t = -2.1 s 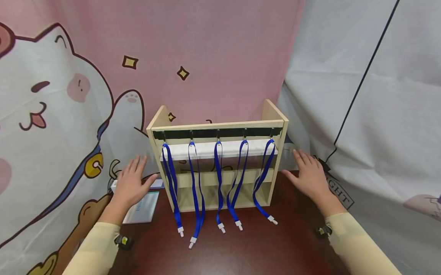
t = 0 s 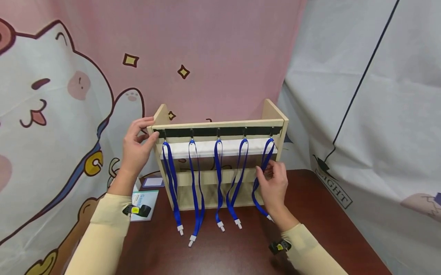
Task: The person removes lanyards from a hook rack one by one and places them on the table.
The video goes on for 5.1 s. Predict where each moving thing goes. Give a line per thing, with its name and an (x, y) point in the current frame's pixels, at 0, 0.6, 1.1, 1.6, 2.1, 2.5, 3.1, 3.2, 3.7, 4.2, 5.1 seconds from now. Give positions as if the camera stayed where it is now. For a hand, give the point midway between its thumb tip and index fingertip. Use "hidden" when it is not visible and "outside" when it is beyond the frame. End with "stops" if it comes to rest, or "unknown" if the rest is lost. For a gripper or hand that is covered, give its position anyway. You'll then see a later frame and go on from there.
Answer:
blue lanyard with white clip: (258, 180) (258, 180) (261, 177) (264, 177) (281, 165) (295, 163) (296, 152) (295, 150) (288, 148) (295, 158) (295, 172)
right hand: (267, 165) (268, 166) (272, 162) (279, 152) (296, 143) (311, 137) (306, 129) (306, 128) (301, 127) (304, 138) (301, 157)

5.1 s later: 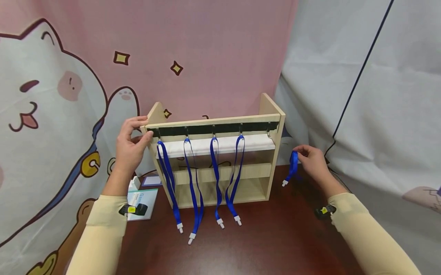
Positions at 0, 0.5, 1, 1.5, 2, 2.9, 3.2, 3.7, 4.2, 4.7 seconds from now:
blue lanyard with white clip: (294, 168) (291, 174) (293, 179) (295, 181) stops
right hand: (300, 152) (298, 160) (301, 167) (302, 171) (305, 173) (301, 168) (296, 167) (258, 170) (242, 166) (240, 166)

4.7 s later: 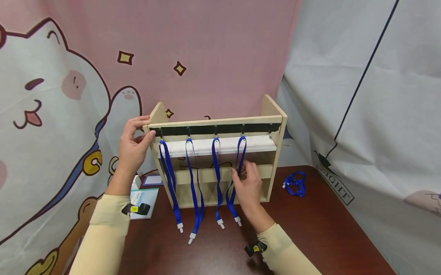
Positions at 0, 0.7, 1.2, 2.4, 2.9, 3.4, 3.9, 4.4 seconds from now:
blue lanyard with white clip: (234, 180) (235, 179) (239, 175) (268, 175) (287, 176) (306, 171) (321, 169) (318, 175)
right hand: (241, 167) (242, 169) (246, 165) (277, 150) (299, 147) (319, 145) (337, 142) (331, 152)

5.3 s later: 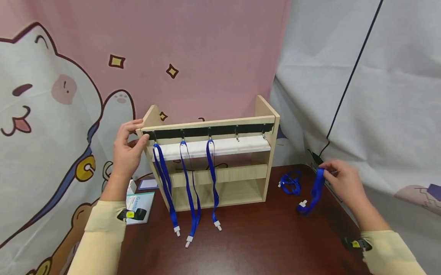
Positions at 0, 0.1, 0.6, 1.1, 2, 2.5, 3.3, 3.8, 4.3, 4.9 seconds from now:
blue lanyard with white clip: (316, 192) (316, 194) (314, 201) (309, 204) (306, 210) (310, 212) stops
right hand: (327, 170) (327, 171) (322, 178) (312, 185) (313, 198) (319, 200) (311, 189) (277, 179) (233, 177) (216, 173)

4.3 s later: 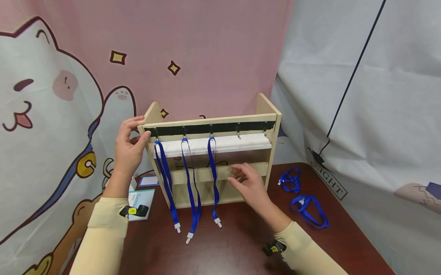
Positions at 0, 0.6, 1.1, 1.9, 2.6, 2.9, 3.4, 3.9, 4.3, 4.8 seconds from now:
blue lanyard with white clip: (215, 180) (215, 180) (215, 180) (214, 179) (215, 177) (216, 171) (216, 159) (218, 165) (226, 165) (246, 168)
right hand: (234, 174) (217, 170) (215, 171) (215, 177) (217, 177) (217, 171) (218, 154) (220, 145) (228, 146) (247, 155)

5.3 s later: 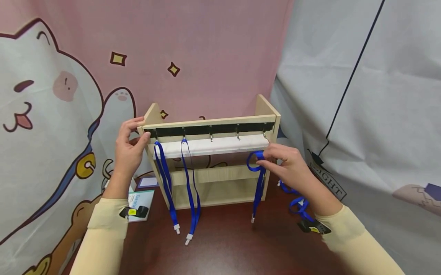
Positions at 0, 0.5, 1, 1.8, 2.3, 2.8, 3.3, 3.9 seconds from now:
blue lanyard with white clip: (260, 176) (279, 180) (287, 185) (286, 200) (285, 211) (288, 217) (290, 222) (290, 224)
right hand: (265, 164) (284, 167) (296, 170) (283, 190) (278, 199) (281, 203) (286, 211) (288, 217)

